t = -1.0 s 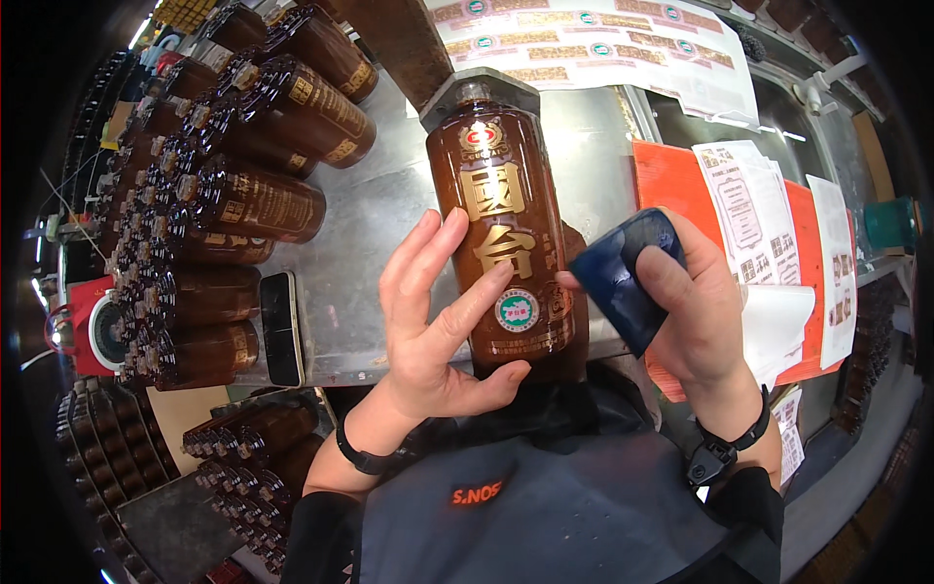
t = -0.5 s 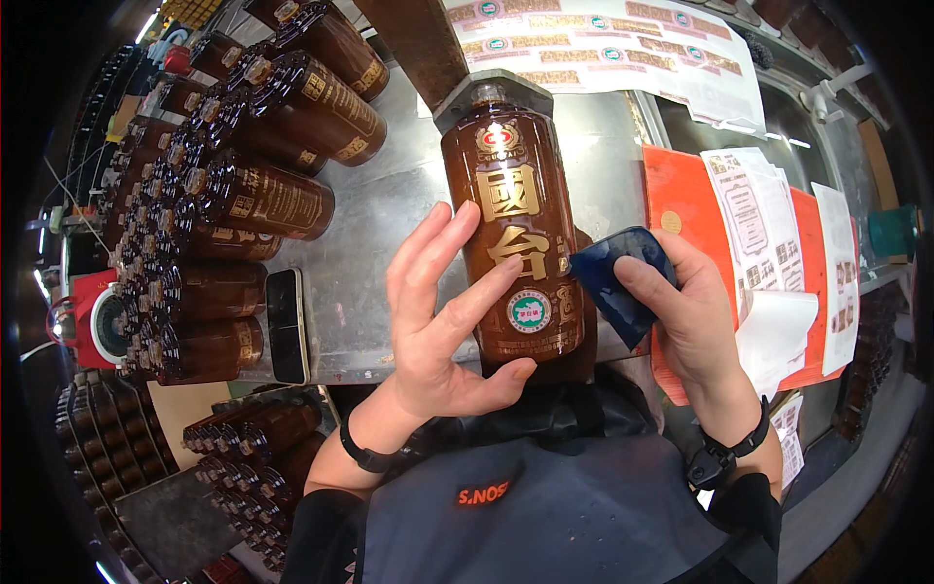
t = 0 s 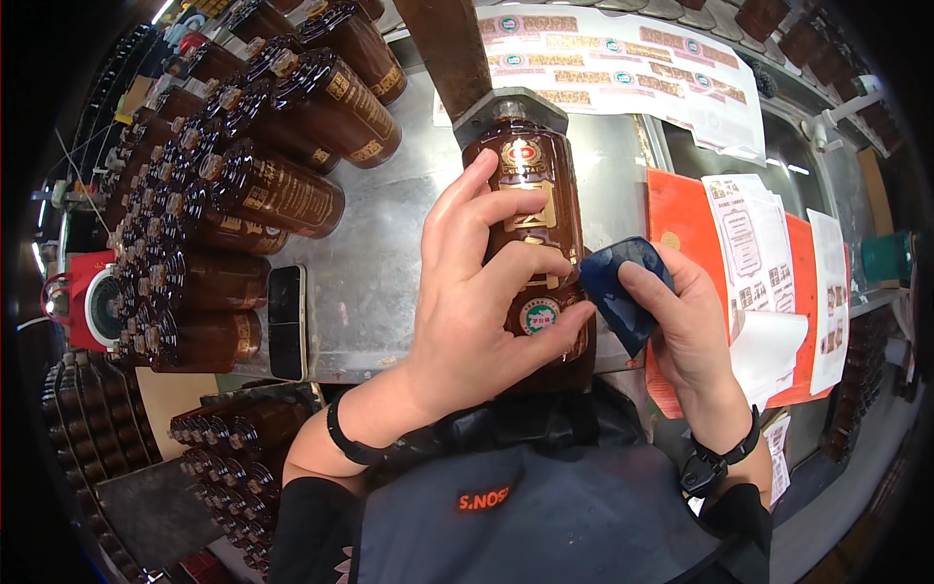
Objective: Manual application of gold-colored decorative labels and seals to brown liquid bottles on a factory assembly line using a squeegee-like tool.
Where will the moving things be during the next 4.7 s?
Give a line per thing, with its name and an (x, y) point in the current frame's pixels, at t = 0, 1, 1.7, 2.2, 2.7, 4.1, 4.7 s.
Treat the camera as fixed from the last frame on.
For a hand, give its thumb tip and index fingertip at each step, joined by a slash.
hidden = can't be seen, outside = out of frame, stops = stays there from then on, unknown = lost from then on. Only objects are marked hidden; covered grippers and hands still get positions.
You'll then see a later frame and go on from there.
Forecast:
brown bottle with gold lettering: (531, 226) (528, 236) (527, 241) (539, 244) (521, 240) hidden (515, 246)
dark blue squeegee: (625, 289) (665, 285) (651, 304) (641, 317) (604, 232) (638, 248) (561, 352)
left hand: (561, 299)/(557, 271) (507, 285)/(497, 240) (512, 250)/(480, 173) (532, 257)/(479, 169) (553, 378)/(474, 181) unknown
right hand: (623, 270)/(607, 259) (655, 205)/(628, 234) (581, 255)/(599, 189) (599, 239)/(600, 193) (609, 234)/(604, 178) (662, 281)/(624, 261) (598, 289)/(563, 276)

